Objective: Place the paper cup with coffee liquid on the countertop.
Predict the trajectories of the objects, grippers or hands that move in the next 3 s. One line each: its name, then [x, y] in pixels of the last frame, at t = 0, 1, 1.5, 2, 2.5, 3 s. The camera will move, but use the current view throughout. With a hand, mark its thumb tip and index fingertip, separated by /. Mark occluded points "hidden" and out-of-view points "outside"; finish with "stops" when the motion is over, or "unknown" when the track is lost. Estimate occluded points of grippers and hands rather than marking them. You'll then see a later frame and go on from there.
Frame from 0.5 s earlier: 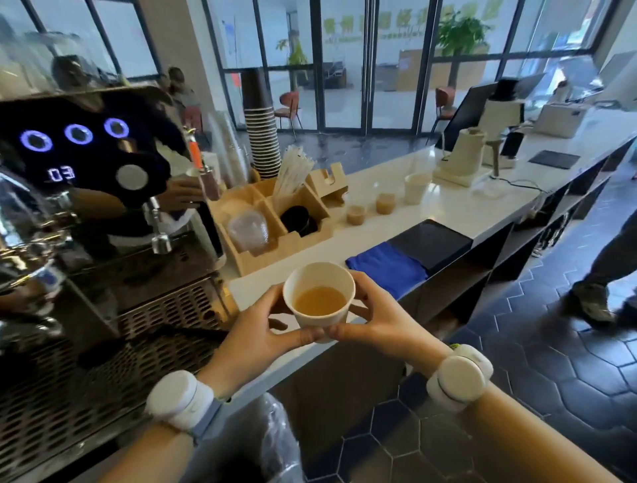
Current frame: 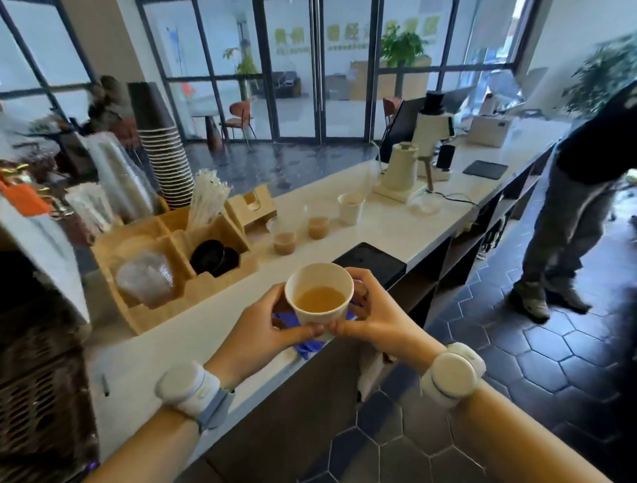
white paper cup with coffee: [320, 298] [391, 196] [398, 181] [388, 188] [384, 194] [383, 194]
left hand: [323, 324]/[309, 278] [395, 207]/[381, 188] [410, 186]/[388, 180] [398, 194]/[376, 190] [394, 199]/[372, 194] [394, 199]/[370, 197]
right hand: [324, 326]/[335, 273] [395, 212]/[397, 188] [405, 192]/[399, 174] [398, 196]/[388, 182] [394, 202]/[384, 187] [393, 200]/[384, 187]

